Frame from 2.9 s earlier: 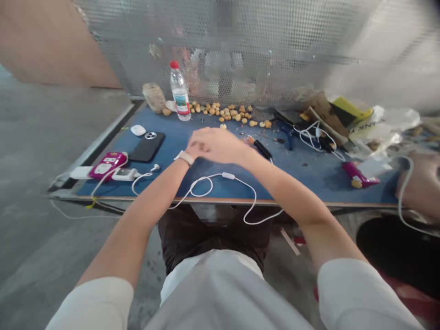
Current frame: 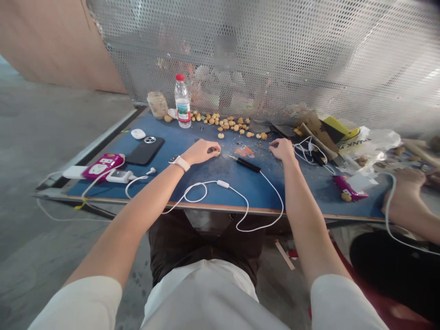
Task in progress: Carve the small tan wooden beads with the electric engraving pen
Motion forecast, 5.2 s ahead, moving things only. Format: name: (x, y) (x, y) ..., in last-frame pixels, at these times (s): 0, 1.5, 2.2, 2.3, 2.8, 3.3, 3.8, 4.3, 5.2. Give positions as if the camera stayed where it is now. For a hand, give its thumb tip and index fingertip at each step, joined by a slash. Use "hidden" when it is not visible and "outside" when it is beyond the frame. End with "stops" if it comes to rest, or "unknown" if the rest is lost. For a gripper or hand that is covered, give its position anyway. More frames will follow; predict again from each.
black electric engraving pen with white cord: (248, 165) (248, 165) (247, 162) (246, 161) (239, 164) (230, 172) (238, 159) stops
right hand: (270, 147)/(268, 145) (270, 145)/(270, 144) (237, 164)/(237, 161) (236, 166)/(237, 162) (228, 173)/(232, 171) (220, 185)/(226, 182) (223, 166)/(235, 165) (227, 164)/(235, 164) (227, 156)/(230, 163)

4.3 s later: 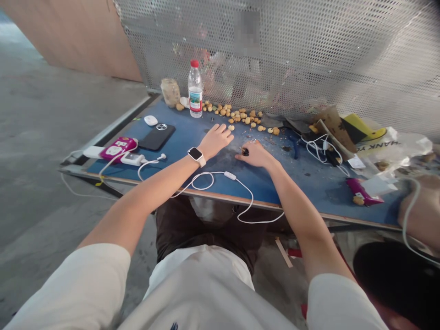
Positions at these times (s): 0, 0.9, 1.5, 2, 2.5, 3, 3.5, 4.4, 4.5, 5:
small tan wooden bead: (224, 142) (227, 144) hidden hidden (229, 146) (229, 146) (229, 147) (217, 137) (216, 135) (209, 130)
left hand: (225, 138)/(229, 143) (226, 149)/(228, 146) (229, 145)/(231, 146) (228, 144)/(232, 146) (226, 146)/(230, 146) (226, 146)/(230, 147) (226, 145)/(231, 147) (227, 144)/(231, 146) (226, 144)/(231, 146) (207, 133)/(210, 131)
right hand: (234, 156)/(243, 157) (235, 149)/(237, 156) (233, 151)/(238, 157) (233, 151)/(238, 158) (233, 151)/(238, 157) (232, 152)/(237, 156) (232, 152)/(237, 157) (232, 152)/(237, 157) (233, 152)/(238, 158) (241, 150)/(246, 153)

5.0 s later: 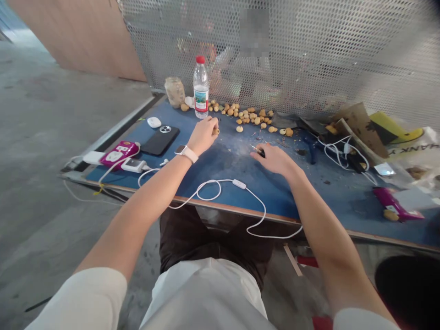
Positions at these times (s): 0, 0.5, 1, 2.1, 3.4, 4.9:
black electric engraving pen with white cord: (263, 153) (265, 153) (278, 162) (254, 158) (250, 160) (249, 159)
small tan wooden bead: (216, 131) (220, 132) (215, 132) (234, 146) stops
left hand: (213, 135)/(217, 132) (218, 137)/(222, 134) (214, 136)/(217, 131) (233, 151)/(233, 147) (232, 149)/(233, 149) (233, 150)/(233, 151)
right hand: (250, 153)/(255, 157) (254, 155)/(257, 155) (266, 163)/(266, 154) (242, 159)/(248, 159) stops

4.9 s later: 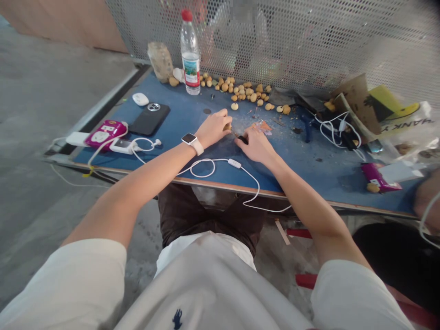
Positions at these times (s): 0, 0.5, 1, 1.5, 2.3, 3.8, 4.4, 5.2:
black electric engraving pen with white cord: (244, 139) (246, 138) (245, 146) (246, 145) (259, 129) (262, 134) stops
small tan wooden bead: (228, 127) (228, 127) (221, 121) (222, 123) (225, 124) hidden hidden hidden
small tan wooden bead: hidden hidden hidden hidden hidden (291, 124) (295, 118) (256, 108)
left hand: (227, 130)/(227, 131) (226, 130)/(228, 131) (220, 125)/(222, 124) (220, 125)/(220, 125) (225, 127)/(224, 129) (217, 120)/(223, 114) (219, 123)/(226, 116) (223, 125)/(229, 120)
right hand: (234, 140)/(239, 141) (236, 137)/(242, 140) (226, 158)/(241, 149) (230, 157)/(242, 148) (252, 134)/(253, 131) (282, 127)/(284, 123) (288, 121)/(292, 115) (265, 109)/(267, 101)

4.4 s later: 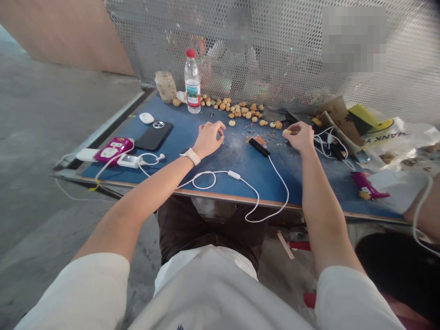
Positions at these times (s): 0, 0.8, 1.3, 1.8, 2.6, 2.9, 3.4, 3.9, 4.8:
small tan wooden bead: (287, 134) (252, 125) (252, 125) (252, 125) (252, 125) hidden hidden hidden hidden
thin metal carving bit: hidden hidden hidden hidden hidden hidden (255, 117) (237, 131) (238, 134)
left hand: (219, 138)/(225, 131) (222, 139)/(228, 135) (225, 141)/(231, 137) (225, 139)/(231, 136) (225, 139)/(231, 136) (227, 139)/(232, 135) (226, 138)/(230, 132) (231, 139)/(237, 133) (234, 141)/(233, 142)
right hand: (282, 135)/(285, 130) (260, 125)/(262, 118) (245, 117)/(243, 115) unknown

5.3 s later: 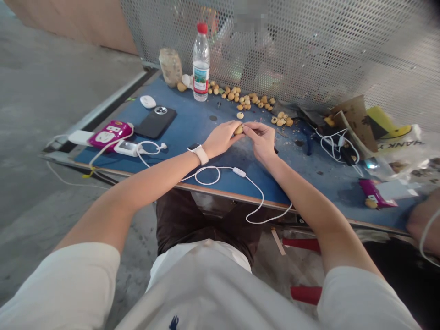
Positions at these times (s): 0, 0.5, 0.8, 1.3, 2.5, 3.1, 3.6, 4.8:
thin metal carving bit: (247, 127) (249, 129) (252, 131) (248, 129) (246, 130) (243, 134) (244, 132) (258, 125)
left hand: (241, 133)/(244, 129) (240, 136)/(246, 127) (243, 142)/(251, 127) (239, 129)/(245, 122) (235, 124)/(237, 119) (236, 121)/(237, 124) (240, 112)/(238, 119) (218, 127)/(215, 122)
right hand: (241, 128)/(242, 127) (240, 133)/(243, 131) (243, 134)/(244, 131) (240, 131)/(238, 126) (235, 129)/(237, 131) (234, 132)/(232, 136) (233, 129)/(231, 131) (250, 125)/(247, 125)

